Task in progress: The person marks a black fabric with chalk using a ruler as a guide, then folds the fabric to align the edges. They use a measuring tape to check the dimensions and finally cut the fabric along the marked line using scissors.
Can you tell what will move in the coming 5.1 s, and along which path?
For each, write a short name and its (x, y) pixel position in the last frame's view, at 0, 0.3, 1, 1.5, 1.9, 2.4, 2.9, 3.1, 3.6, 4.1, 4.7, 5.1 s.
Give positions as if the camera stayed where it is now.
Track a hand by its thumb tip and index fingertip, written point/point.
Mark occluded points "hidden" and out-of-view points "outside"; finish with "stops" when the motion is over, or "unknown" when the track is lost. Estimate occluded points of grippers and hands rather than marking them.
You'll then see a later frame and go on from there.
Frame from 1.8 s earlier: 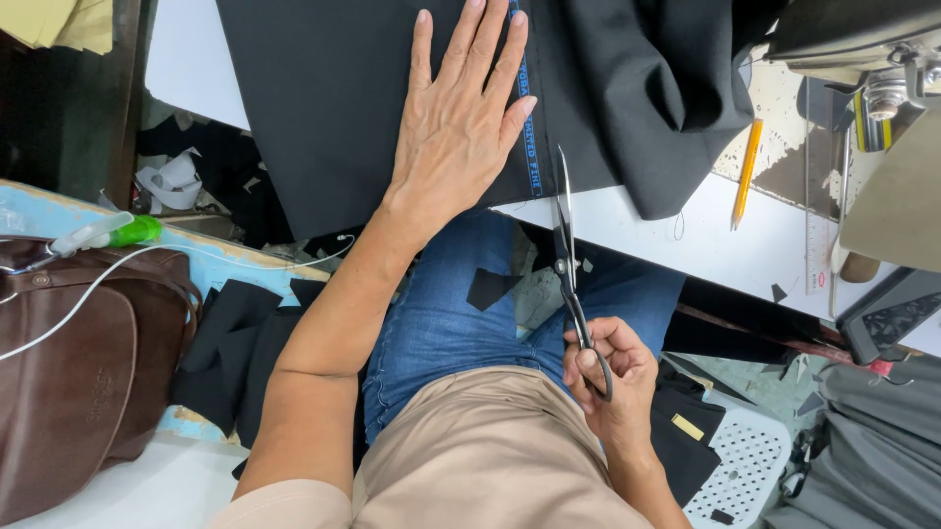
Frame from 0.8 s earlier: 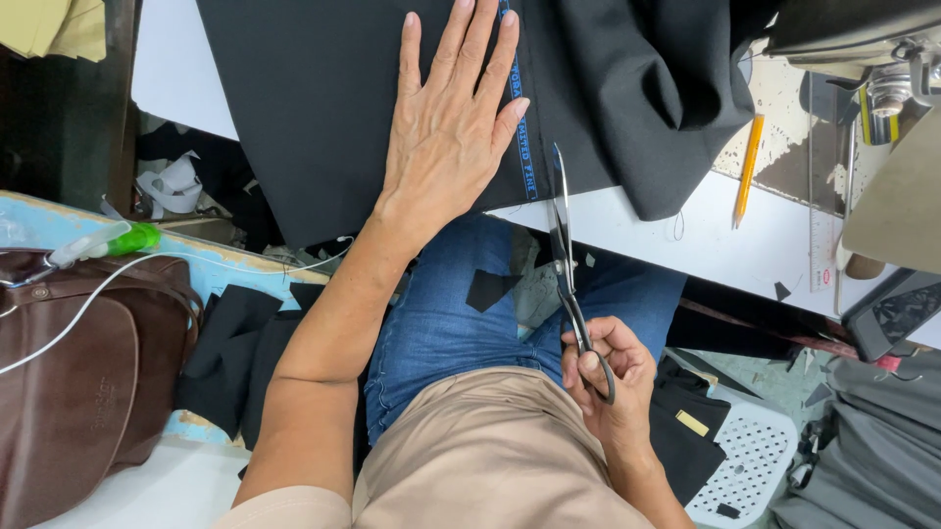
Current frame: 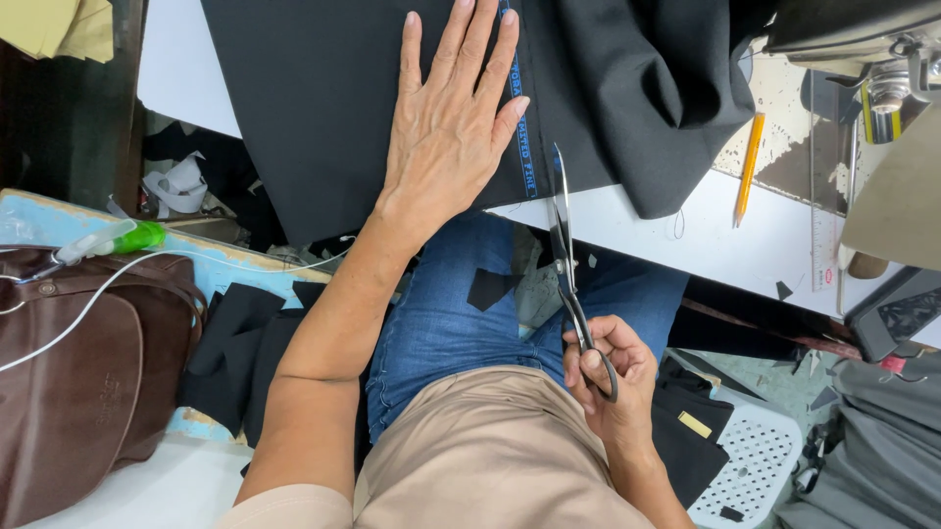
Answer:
metal tailor's scissors: (566, 275) (566, 277) (586, 316) (615, 317) (729, 283) (786, 220) (802, 191) (801, 191) (805, 205) stops
left hand: (526, 94)/(514, 11) (526, 93)/(514, 13) (526, 92)/(516, 13) (526, 92)/(516, 13) (526, 93)/(515, 15) (522, 95)/(512, 16) (503, 86)/(535, 53) (502, 107)/(540, 105) (505, 105)/(509, 126) (502, 107)/(510, 125) (477, 117)/(496, 133) (478, 119)/(495, 133)
right hand: (587, 352)/(571, 337) (588, 356)/(573, 341) (634, 393)/(602, 376) (645, 399)/(624, 373) (709, 345)/(716, 338) (758, 264)/(778, 272) (761, 249)/(786, 237) (763, 247)/(789, 236) (763, 244)/(771, 239) (638, 230)/(634, 228) (602, 216)/(593, 207) (610, 221)/(603, 214)

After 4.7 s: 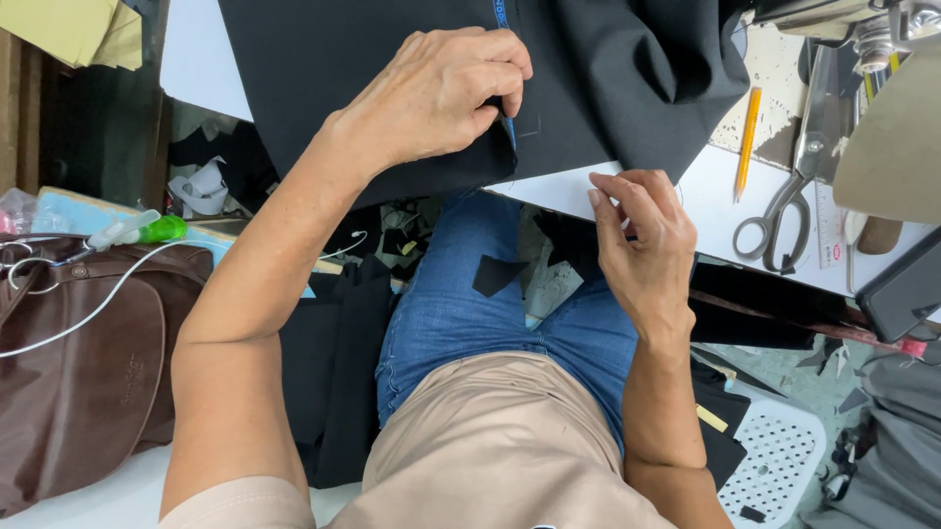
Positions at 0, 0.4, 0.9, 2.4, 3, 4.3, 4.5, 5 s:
metal tailor's scissors: (803, 169) (803, 169) (803, 169) (620, 313) (565, 267) (549, 245) stops
left hand: (477, 99)/(495, 112) (477, 101)/(494, 112) (481, 107)/(533, 96) (513, 110)/(497, 6) stops
right hand: (600, 191)/(591, 182) (608, 195)/(602, 189) (769, 235)/(784, 222) (689, 386)/(648, 377) (612, 351)/(588, 337) (574, 336)/(573, 321) stops

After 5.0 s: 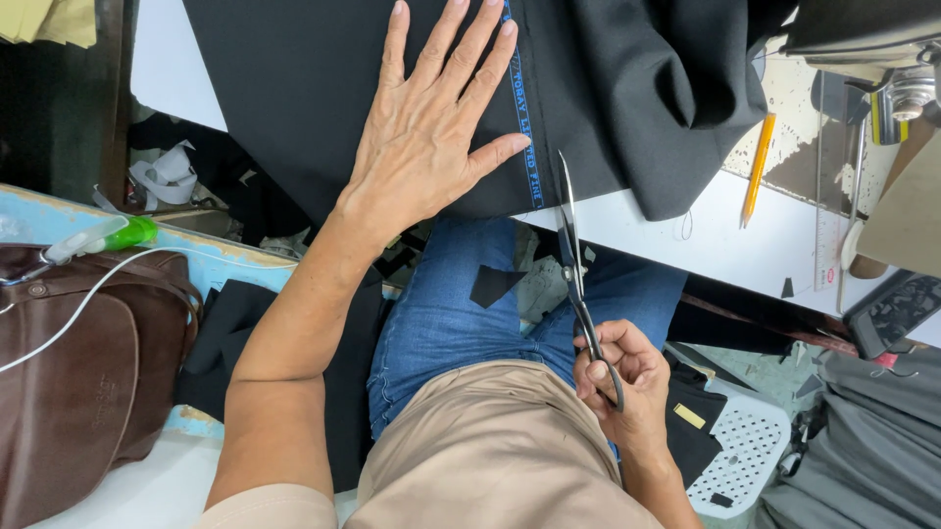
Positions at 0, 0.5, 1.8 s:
metal tailor's scissors: (575, 279) (601, 319) (844, 210)
left hand: (528, 135)/(514, 24) (527, 133)/(512, 25) (564, 152)/(549, 38)
right hand: (588, 361)/(581, 343) (650, 401)/(617, 372) (819, 254)/(840, 243)

